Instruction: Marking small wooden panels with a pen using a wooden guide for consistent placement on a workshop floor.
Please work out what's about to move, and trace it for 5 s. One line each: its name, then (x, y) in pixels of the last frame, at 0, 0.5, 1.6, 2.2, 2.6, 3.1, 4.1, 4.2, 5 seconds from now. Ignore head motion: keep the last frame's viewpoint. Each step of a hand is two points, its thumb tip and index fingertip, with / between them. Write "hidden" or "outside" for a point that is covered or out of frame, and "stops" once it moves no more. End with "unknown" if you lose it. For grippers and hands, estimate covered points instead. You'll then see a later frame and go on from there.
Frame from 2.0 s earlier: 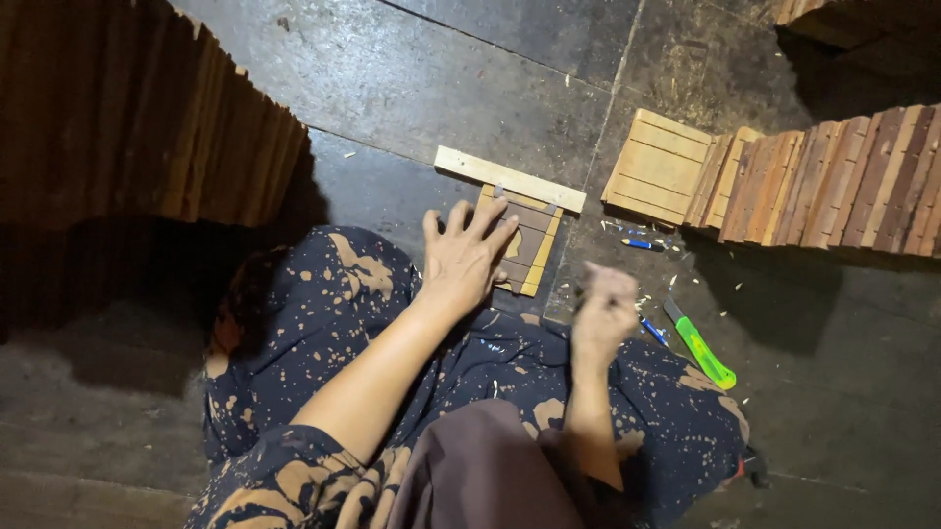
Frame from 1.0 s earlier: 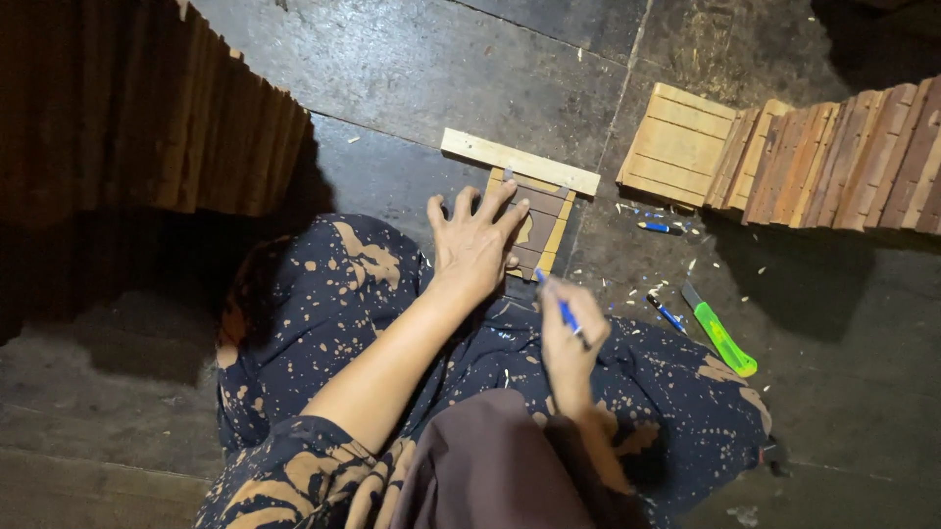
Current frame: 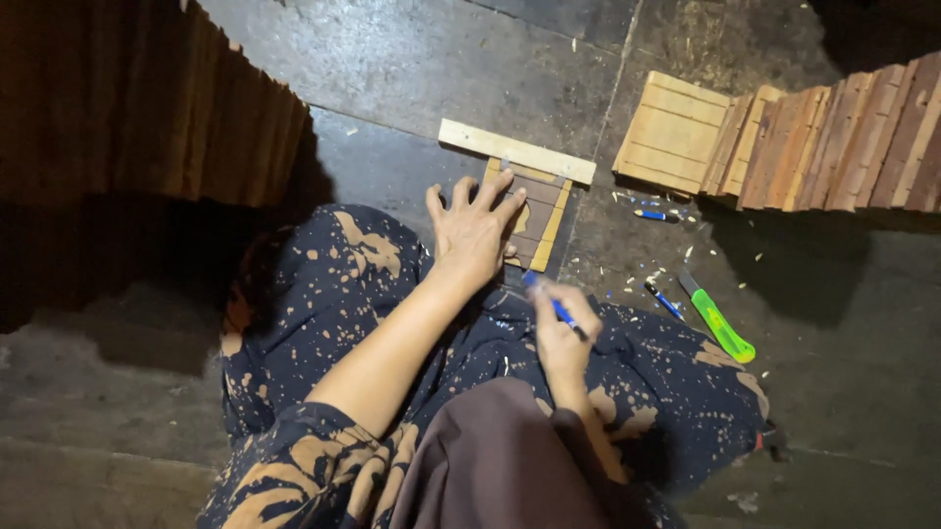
blue pencil with black end: (557, 306) (512, 328) hidden hidden (477, 339) (604, 246) (552, 182) (553, 177) (570, 171)
left hand: (510, 251)/(520, 196) (509, 190)/(512, 191) (537, 167)/(554, 104) (532, 154)/(553, 107) (530, 147)/(554, 115) (501, 223)/(518, 198) stops
right hand: (532, 291)/(537, 291) (501, 298)/(497, 282) (478, 286)/(487, 266) (479, 227)/(496, 193) (480, 324)/(476, 306) (579, 232)/(588, 222) (530, 182)/(531, 170) (530, 178)/(532, 166) (546, 176)/(542, 164)

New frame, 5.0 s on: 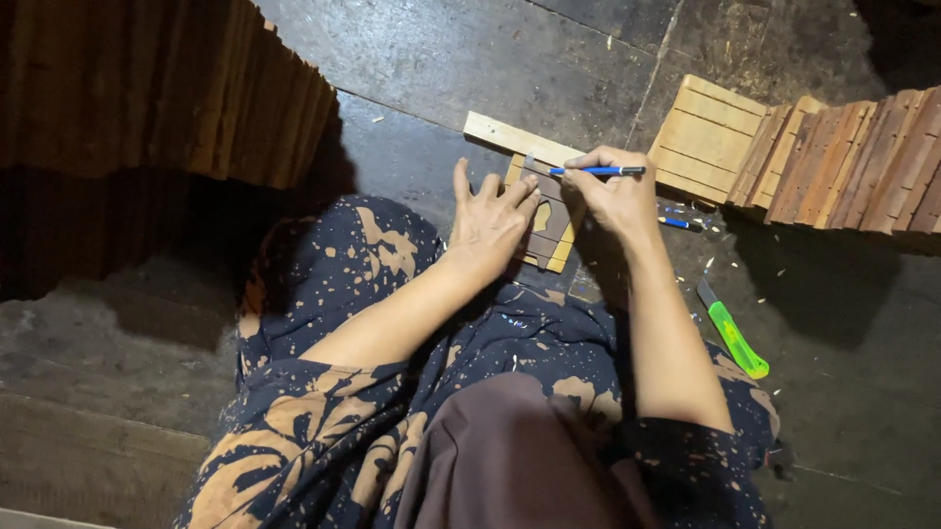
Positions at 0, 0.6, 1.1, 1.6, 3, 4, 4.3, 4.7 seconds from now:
blue pencil with black end: (597, 170) (613, 160) (615, 236) (563, 260) (575, 250) (542, 238) (554, 235) (556, 236)
left hand: (517, 216)/(537, 195) (517, 214)/(537, 194) (517, 212)/(535, 192) (517, 253)/(533, 183) (517, 245)/(534, 179) (522, 237)/(536, 179) (526, 227)/(539, 180) (525, 215)/(540, 183)
right hand: (572, 175)/(569, 162) (588, 174)/(584, 163) (590, 216)/(596, 213) (553, 238)/(552, 238) (549, 240)/(552, 235) (535, 235)/(538, 223) (537, 228)/(537, 228) (541, 231)/(534, 241)

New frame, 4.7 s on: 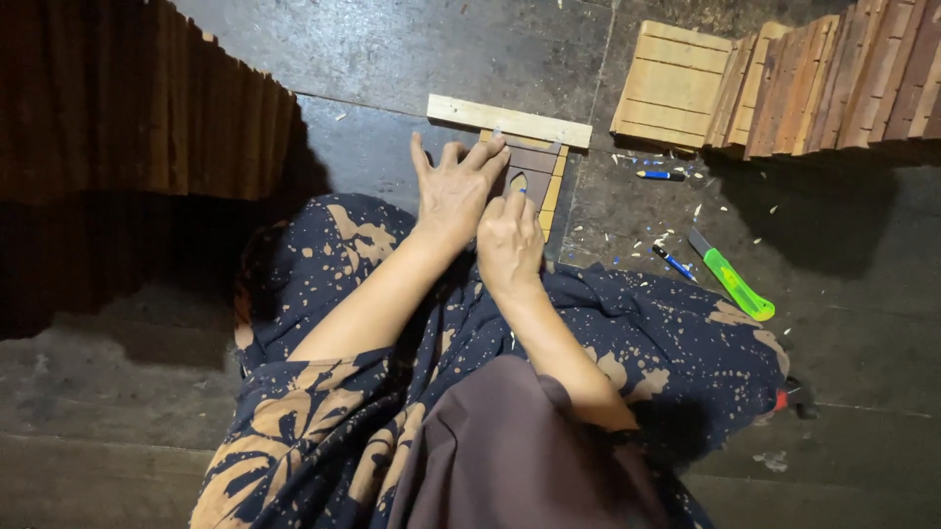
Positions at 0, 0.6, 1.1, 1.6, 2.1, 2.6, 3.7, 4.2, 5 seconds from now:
blue pencil with black end: (520, 203) (521, 207) (530, 170) (537, 136) (552, 155) (533, 270) (507, 277) (524, 262) (584, 230)
dark brown template with cutout: (518, 187) (523, 183) (524, 184) (506, 181) (503, 179) (496, 189) (496, 189) (484, 193) (597, 219)
left hand: (493, 190)/(503, 155) (488, 184)/(506, 152) (491, 193)/(506, 153) (491, 218)/(500, 153) (493, 218)/(498, 153) (491, 218)/(497, 150) (490, 212)/(500, 151) (486, 208)/(491, 148) (471, 162)/(461, 119)
right hand: (505, 199)/(500, 211) (502, 209)/(497, 219) (504, 209)/(503, 212) (530, 162)/(533, 174) (523, 173)/(525, 168) (512, 250)/(510, 249) (499, 251)/(492, 244) (526, 241)/(520, 224) (575, 235)/(593, 221)

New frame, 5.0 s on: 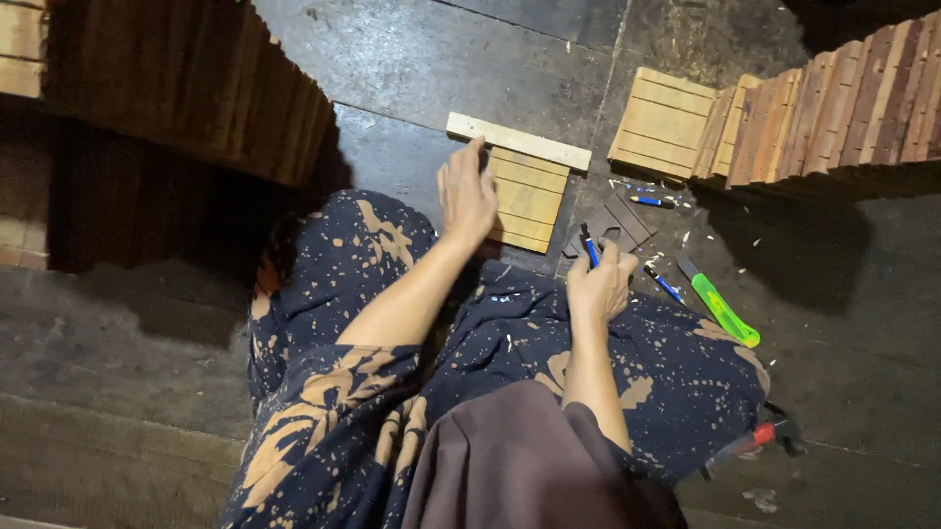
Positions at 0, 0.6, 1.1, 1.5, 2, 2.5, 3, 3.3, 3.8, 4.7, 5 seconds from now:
blue pencil with black end: (591, 251) (590, 248) (604, 240) (604, 243) (602, 245) (648, 184) (671, 160) (668, 159) (546, 253) (620, 242) (629, 239)
dark brown template with cutout: (610, 235) (616, 233) (606, 233) (595, 237) (591, 230) (619, 247) (619, 247) (619, 247) (619, 247) (611, 234) (613, 235)
light grooved wooden panel: (520, 200) (517, 199) (351, 238) outside outside (11, 222) stops
light grooved wooden panel: (663, 125) (663, 125) (663, 125) (663, 125) (663, 125) (663, 125) (682, 129) (682, 131) (544, 222) (531, 207) (531, 209)
left hand: (491, 179)/(486, 139) (542, 240)/(525, 162) (403, 316)/(312, 196) (87, 239)/outside (63, 209)/outside (324, 239)/(279, 206) (515, 225)/(505, 185) (521, 220)/(505, 187) (516, 226)/(509, 185) (503, 256)/(510, 186) (508, 253)/(512, 188)
right hand: (583, 256)/(600, 243) (585, 257)/(601, 243) (597, 253)/(613, 242) (596, 252)/(612, 242) (594, 253)/(609, 243) (616, 181)/(671, 169) (624, 166)/(708, 147) (619, 167)/(716, 151) (503, 269)/(578, 225) (567, 243)/(629, 233) (583, 247)/(641, 231)

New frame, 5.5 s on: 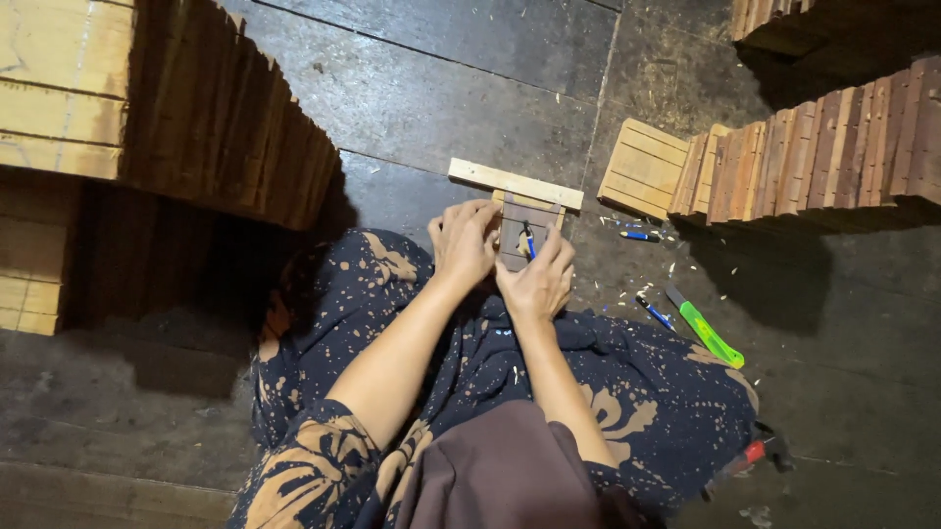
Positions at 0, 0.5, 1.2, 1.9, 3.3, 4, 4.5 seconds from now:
blue pencil with black end: (529, 244) (547, 268) (550, 267) (551, 266) (574, 247) (580, 284) (572, 271)
left hand: (495, 237)/(499, 211) (508, 282)/(513, 220) (507, 278)/(512, 221) stops
right hand: (496, 263)/(550, 227) (525, 273)/(548, 257) (524, 271)/(548, 250) (525, 270)/(548, 248) (559, 233)/(567, 226) (561, 271)/(566, 263) (554, 260)/(561, 251)

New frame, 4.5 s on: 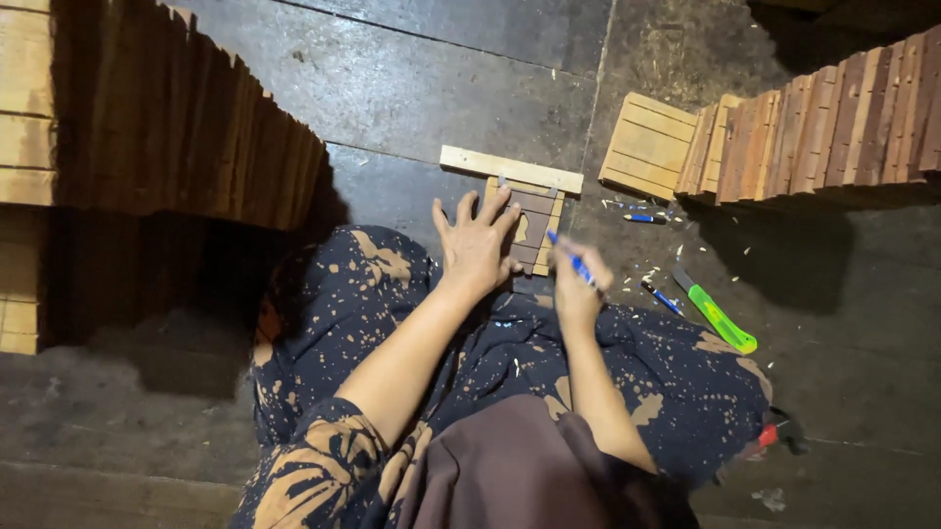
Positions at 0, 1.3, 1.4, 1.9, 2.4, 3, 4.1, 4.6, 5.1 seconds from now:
blue pencil with black end: (575, 262) hidden hidden hidden hidden hidden (539, 263) (534, 256) (541, 252)
left hand: (512, 266)/(515, 211) (502, 165)/(510, 155) (501, 162)/(509, 141) (501, 161)/(513, 115) (508, 185)/(522, 95) (509, 181)/(518, 102) (499, 256)/(502, 200) stops
right hand: (555, 251)/(562, 242) (488, 253)/(488, 254) (491, 242)/(489, 239) (498, 230)/(503, 208) (482, 304)/(482, 293) (482, 238)/(489, 201) (528, 248)/(528, 244) (522, 242)/(519, 239) (526, 239)/(525, 238)

